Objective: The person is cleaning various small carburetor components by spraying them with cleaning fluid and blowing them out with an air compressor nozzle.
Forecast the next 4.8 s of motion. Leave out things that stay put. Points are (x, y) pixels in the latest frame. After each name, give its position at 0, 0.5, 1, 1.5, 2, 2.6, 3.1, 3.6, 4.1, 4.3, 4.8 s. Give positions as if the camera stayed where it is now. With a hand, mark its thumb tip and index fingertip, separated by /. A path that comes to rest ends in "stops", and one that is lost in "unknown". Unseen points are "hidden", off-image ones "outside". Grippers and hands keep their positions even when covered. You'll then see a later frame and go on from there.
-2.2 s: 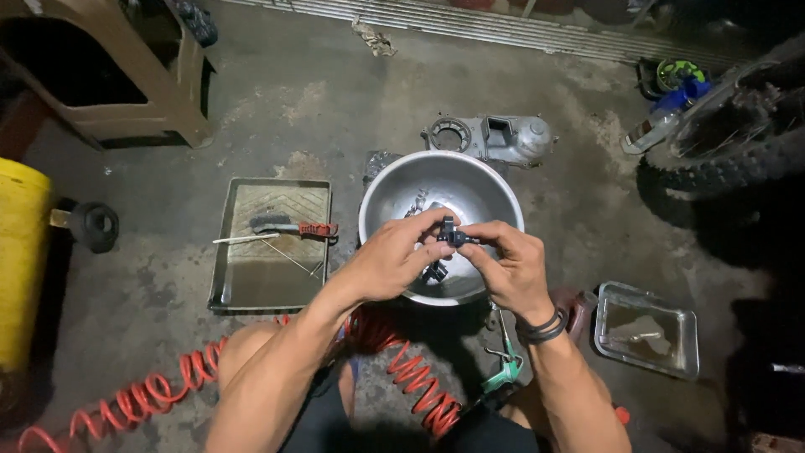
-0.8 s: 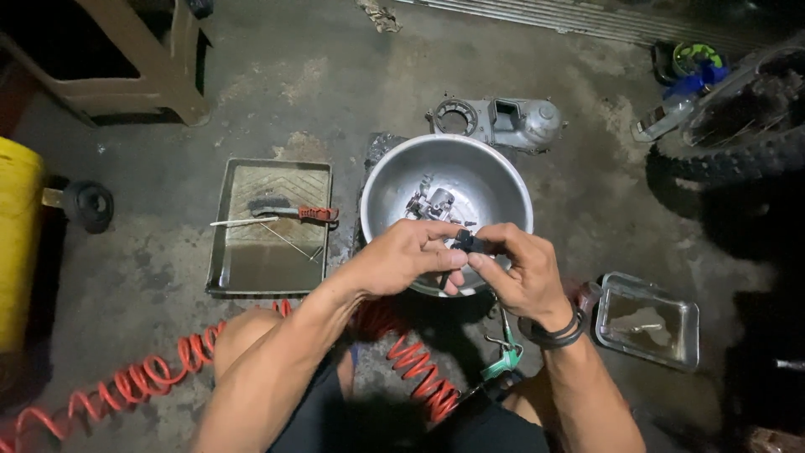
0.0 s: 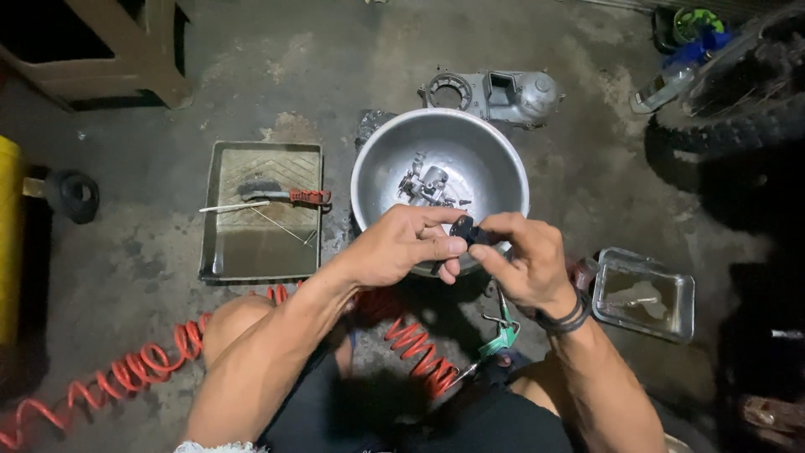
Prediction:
black fuel injector: (479, 235) (476, 238) (473, 235) (476, 236) (481, 242) (485, 249) (486, 256) (494, 350) (502, 359) (497, 342) (492, 364)
black injector cap with brass inserts: (462, 230) (458, 231) (456, 228) (462, 234) (466, 239) (468, 239) (465, 245) (476, 338) (478, 336) (462, 339) (455, 360)
left hand: (459, 248)/(467, 221) (456, 245)/(465, 217) (452, 238)/(460, 221) (455, 250)/(464, 231) (461, 254)/(473, 238) (463, 245)/(475, 235) (463, 256)/(474, 238) (468, 374)/(489, 328) (471, 366)/(487, 333) (464, 366)/(481, 314) (469, 382)/(490, 342)
right hand: (475, 250)/(479, 234) (479, 248)/(482, 237) (468, 249)/(472, 229) (477, 237)/(475, 239) (479, 251)/(482, 243) (476, 253)/(489, 239) (474, 268)/(483, 245) (485, 368)/(494, 350) (486, 360)/(494, 348) (475, 350)/(489, 333) (476, 372)/(489, 357)

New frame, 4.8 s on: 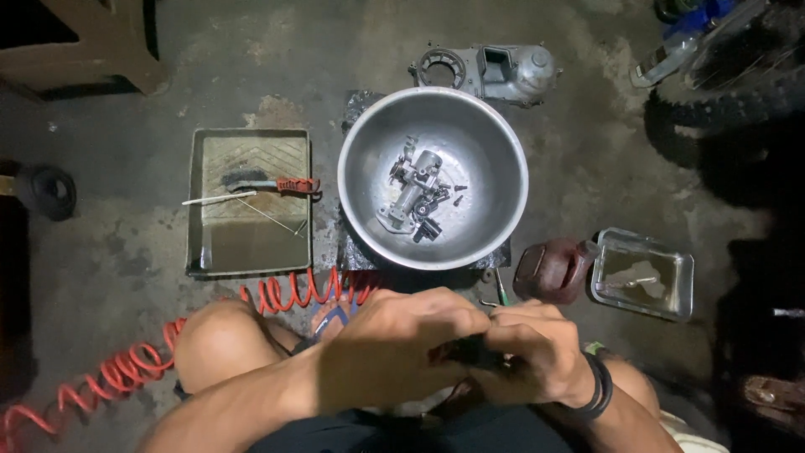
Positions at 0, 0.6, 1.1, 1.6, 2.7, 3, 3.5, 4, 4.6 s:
black fuel injector: (485, 354) (544, 329) (500, 218) (485, 219) (484, 233) (490, 231) (498, 234) (490, 230) (481, 184)
black injector cap with brass inserts: (448, 352) (417, 301) (421, 237) (423, 241) (422, 242) (429, 242) (443, 253) (439, 241) (401, 181)
left hand: (462, 374)/(481, 333) (439, 320)/(447, 288) (453, 258)/(449, 226) (459, 250)/(453, 230) (419, 210)/(443, 214) (431, 257)/(453, 201) (451, 280)/(459, 224) (446, 266)/(445, 217) (410, 193)/(415, 159)
right hand: (470, 361)/(483, 346) (526, 333)/(529, 326) (508, 210)/(490, 215) (500, 216)/(471, 198) (498, 235)/(478, 217) (503, 235)/(483, 216) (511, 238)/(492, 216) (506, 236)/(491, 217) (488, 192)/(487, 176)

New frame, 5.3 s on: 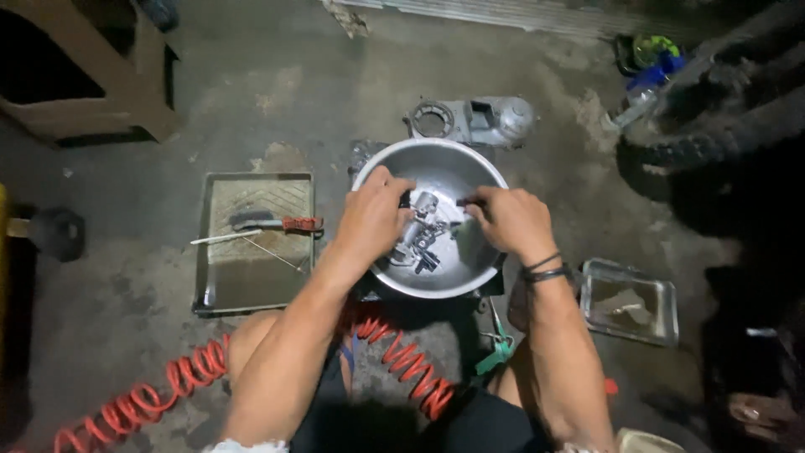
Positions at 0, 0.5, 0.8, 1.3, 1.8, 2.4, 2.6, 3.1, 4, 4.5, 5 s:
black fuel injector: (468, 203) (441, 206) (427, 208) stops
black injector cap with brass inserts: (404, 199) (414, 187) (426, 191) (550, 300) (537, 307) (618, 333) (602, 327) (284, 224) (290, 200) (288, 206) (285, 208)
green air blow gun: (499, 352) (499, 352) (499, 352) (499, 352) (523, 350) (550, 373) (643, 377) (471, 338) (405, 331) stops
red coiled air hose: (370, 328) (370, 328) (370, 328) (370, 328) (370, 328) (543, 391) outside outside (224, 420) (244, 404) (250, 394)
left hand: (405, 214)/(408, 189) (415, 207)/(419, 174) (431, 209)/(437, 178) (547, 312)/(563, 291) (532, 318)/(539, 298) (613, 354)/(625, 312) (588, 352)/(603, 301) (295, 263)/(282, 200) (287, 227)/(290, 181) (287, 231)/(291, 186) (288, 233)/(290, 190)
right hand: (481, 216)/(478, 208) (477, 199)/(469, 198) (522, 196)/(511, 180) (617, 356)/(620, 348) (516, 347)/(520, 361) (526, 364)/(537, 354) (601, 360)/(607, 348) (494, 355)/(481, 299) (425, 334)/(414, 312) stops

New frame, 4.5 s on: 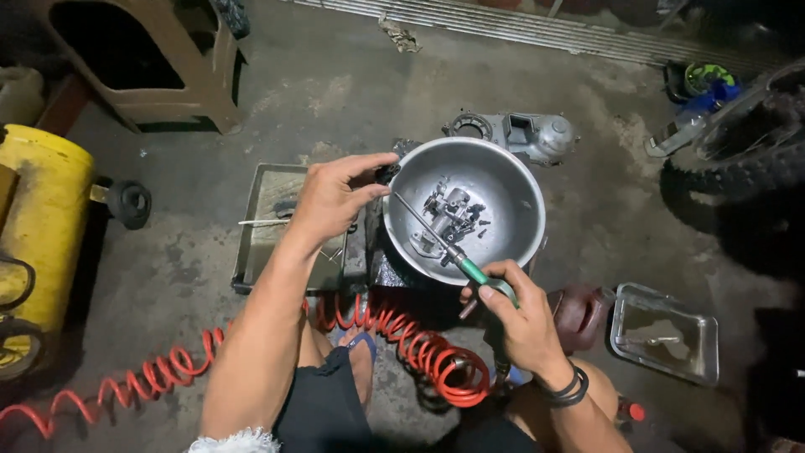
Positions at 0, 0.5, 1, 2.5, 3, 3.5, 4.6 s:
black injector cap with brass inserts: (386, 174) (381, 176) (379, 181) (374, 191) (378, 197) (389, 226) (407, 237)
green air blow gun: (484, 279) (485, 278) (478, 277) (484, 284) (483, 288) (511, 311) (541, 340)
left hand: (381, 196)/(392, 157) (379, 198)/(388, 161) (377, 201)/(383, 170) (368, 213)/(374, 174) (371, 218)/(380, 183) (377, 250)/(387, 206) (399, 264)/(410, 222)
right hand: (488, 295)/(477, 281) (489, 294)/(478, 281) (473, 290)/(468, 282) (488, 301)/(480, 287) (487, 306)/(478, 286) (524, 339)/(510, 306) (558, 373)/(541, 337)

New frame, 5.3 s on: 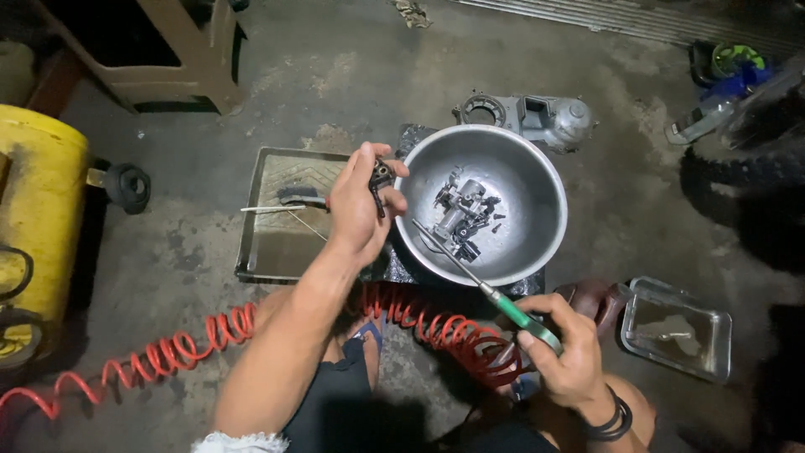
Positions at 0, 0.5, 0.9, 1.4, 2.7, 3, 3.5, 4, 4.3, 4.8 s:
black injector cap with brass inserts: (380, 177) (373, 172) (370, 173) (374, 175) (456, 179) (451, 180) (445, 181) (444, 170) (473, 185) hidden
green air blow gun: (518, 315) (493, 330) (490, 330) (491, 333) (586, 328) (595, 339) (584, 339) (612, 334) (597, 331) (609, 311)
red coiled air hose: (375, 301) (396, 309) (395, 306) (395, 305) (410, 310) (419, 318) (423, 316) (420, 311) (427, 315) (470, 343)
left hand: (361, 149)/(385, 149) (334, 150)/(370, 153) (336, 151)/(367, 151) (346, 153)/(370, 156) (472, 189)/(465, 186) (473, 213)/(472, 210) (452, 187)/(445, 186) (447, 181)/(448, 161) (469, 200)/(483, 170) (502, 190)/(497, 196)
right hand: (523, 341)/(516, 312) (495, 350)/(496, 319) (488, 351)/(492, 319) (489, 353)/(491, 323) (586, 352)/(589, 329) (592, 362)/(597, 341) (584, 360)/(588, 337) (609, 356)/(617, 334) (593, 344)/(601, 326) (603, 319)/(607, 311)

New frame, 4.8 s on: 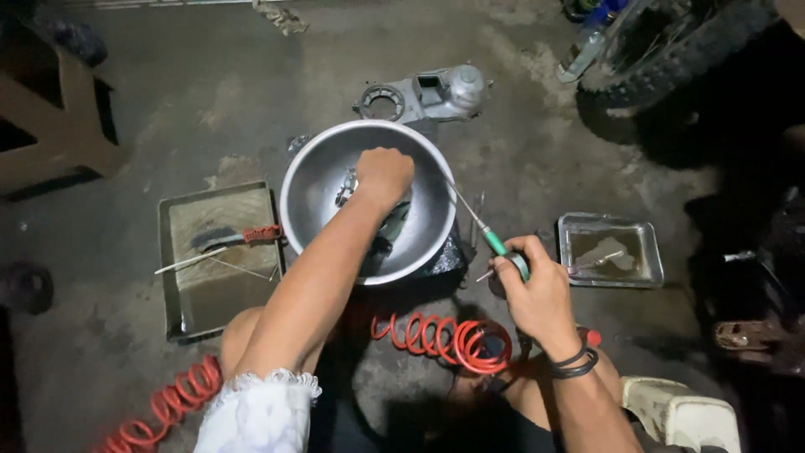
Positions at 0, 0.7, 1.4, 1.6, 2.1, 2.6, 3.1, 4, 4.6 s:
black fuel injector: (396, 186) (405, 179) (373, 248) (364, 243) (363, 228) (342, 204) (348, 206) (367, 222) (362, 223)
green air blow gun: (504, 253) (531, 265) (531, 338) (533, 339) (519, 334) (523, 323) (510, 328) (502, 329) (502, 330)
red coiled air hose: (392, 330) (367, 319) (353, 321) (350, 325) (356, 326) (359, 325) (359, 323) (358, 326) (354, 321)
left hand: (395, 174)/(394, 180) (413, 194)/(415, 183) (377, 264)/(373, 240) (364, 257)/(361, 231) (348, 219)/(348, 203) (324, 204)/(336, 196) (332, 209)/(337, 205) (346, 215)/(364, 217) (349, 224)/(349, 214)
right hand: (500, 263)/(504, 254) (524, 283)/(525, 261) (534, 362)/(526, 327) (537, 365)/(527, 329) (521, 355)/(512, 322) (525, 345)/(519, 313) (512, 348)/(506, 317) (502, 346)/(498, 319) (506, 344)/(500, 320)

